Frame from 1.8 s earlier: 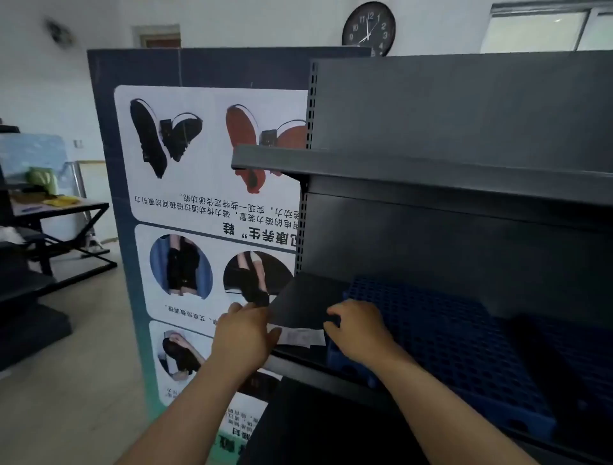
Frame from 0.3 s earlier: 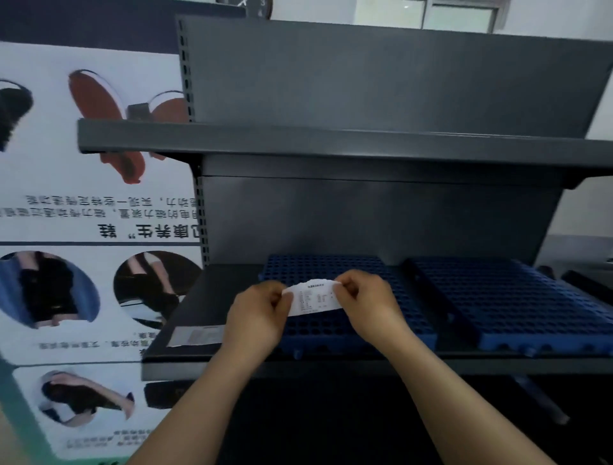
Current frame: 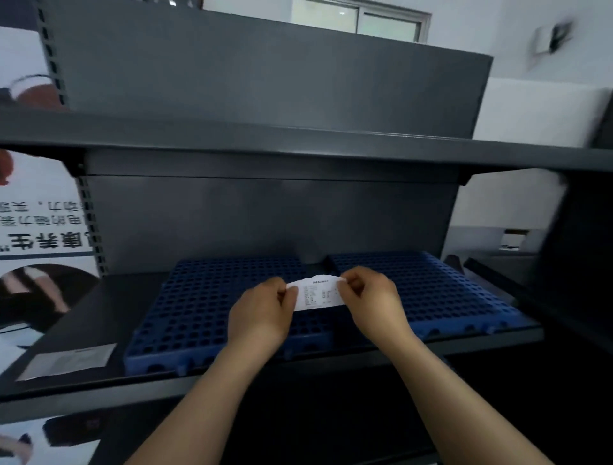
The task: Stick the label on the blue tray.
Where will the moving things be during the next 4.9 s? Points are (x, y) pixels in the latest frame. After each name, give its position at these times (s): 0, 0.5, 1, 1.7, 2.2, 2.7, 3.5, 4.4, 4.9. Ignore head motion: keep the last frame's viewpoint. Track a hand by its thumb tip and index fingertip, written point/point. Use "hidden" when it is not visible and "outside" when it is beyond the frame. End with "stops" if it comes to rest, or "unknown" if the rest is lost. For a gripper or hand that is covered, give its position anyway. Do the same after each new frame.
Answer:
white paper label: (317, 292) (427, 303) (433, 312) (445, 310) stops
white paper label: (67, 361) (67, 361) (67, 361) (67, 361) (67, 361) (66, 363) (49, 350) (248, 324) (249, 330)
left hand: (293, 281)/(285, 305) (417, 290)/(407, 307) (429, 299)/(419, 308) (381, 276)/(358, 263) (168, 323)/(151, 332) (7, 352)/(3, 360) outside (218, 310)/(209, 331) (223, 317)/(212, 321)
right hand: (341, 277)/(339, 281) (450, 289)/(452, 285) (461, 300)/(459, 299) (403, 279)/(399, 262) (223, 293)/(226, 273) (102, 351)/(108, 371) (74, 343)/(73, 326) (266, 311)/(286, 326) (266, 317)/(276, 310)

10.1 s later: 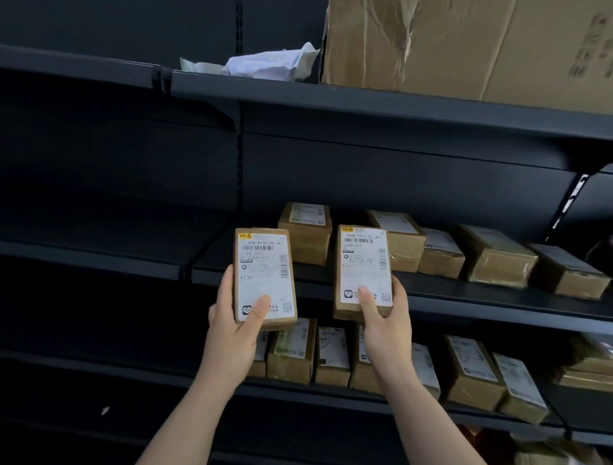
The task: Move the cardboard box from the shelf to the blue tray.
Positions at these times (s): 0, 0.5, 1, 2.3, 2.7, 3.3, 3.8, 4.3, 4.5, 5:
small cardboard box: (264, 277) (163, 289) outside hidden hidden hidden hidden hidden hidden hidden
small cardboard box: (364, 271) (246, 271) outside hidden hidden hidden hidden hidden hidden hidden
left hand: (269, 295)/(235, 260) (168, 302)/(129, 265) outside unknown
right hand: (361, 288)/(386, 272) (244, 289)/(261, 262) outside unknown

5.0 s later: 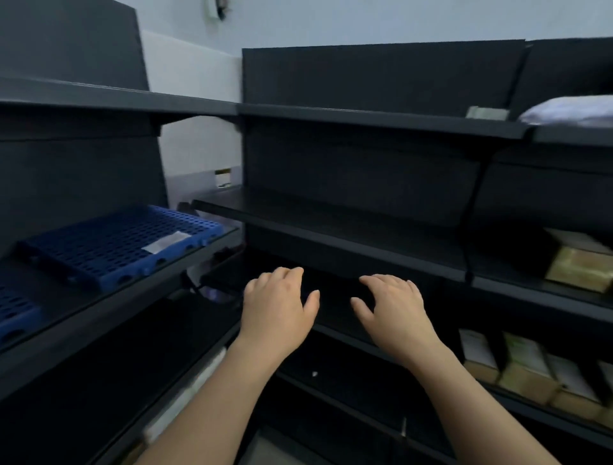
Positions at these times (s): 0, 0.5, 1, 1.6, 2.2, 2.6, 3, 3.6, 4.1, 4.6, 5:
left hand: (320, 284)/(304, 262) (562, 313)/(534, 291) outside outside outside outside outside outside outside outside outside
right hand: (351, 292)/(358, 269) (602, 333)/(605, 313) outside outside outside outside outside outside outside outside outside

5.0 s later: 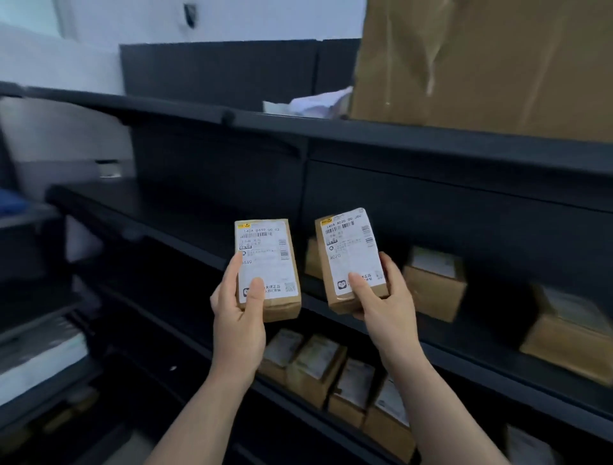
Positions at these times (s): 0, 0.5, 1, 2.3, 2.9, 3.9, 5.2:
small cardboard box: (267, 268) outside outside outside outside outside outside
small cardboard box: (351, 260) (27, 229) outside outside outside outside outside
left hand: (255, 279)/(240, 248) outside outside outside outside outside outside
right hand: (353, 270)/(375, 244) (27, 246)/(66, 213) outside outside outside outside outside

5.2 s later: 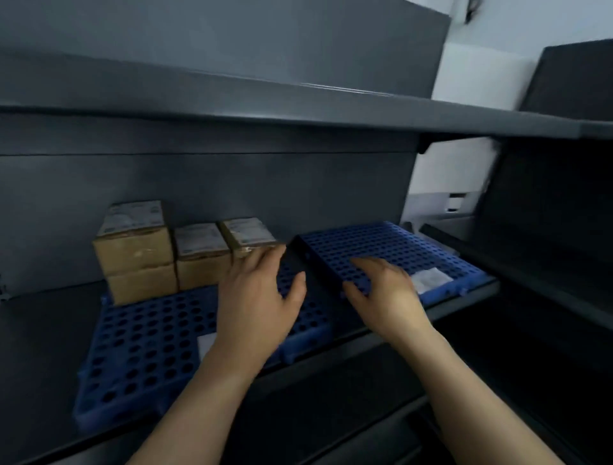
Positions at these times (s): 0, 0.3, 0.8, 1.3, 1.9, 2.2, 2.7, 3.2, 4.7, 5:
left hand: (303, 270)/(283, 243) (478, 341)/(449, 302) outside outside outside outside outside outside outside outside
right hand: (344, 279)/(352, 255) (526, 368)/(522, 338) outside unknown

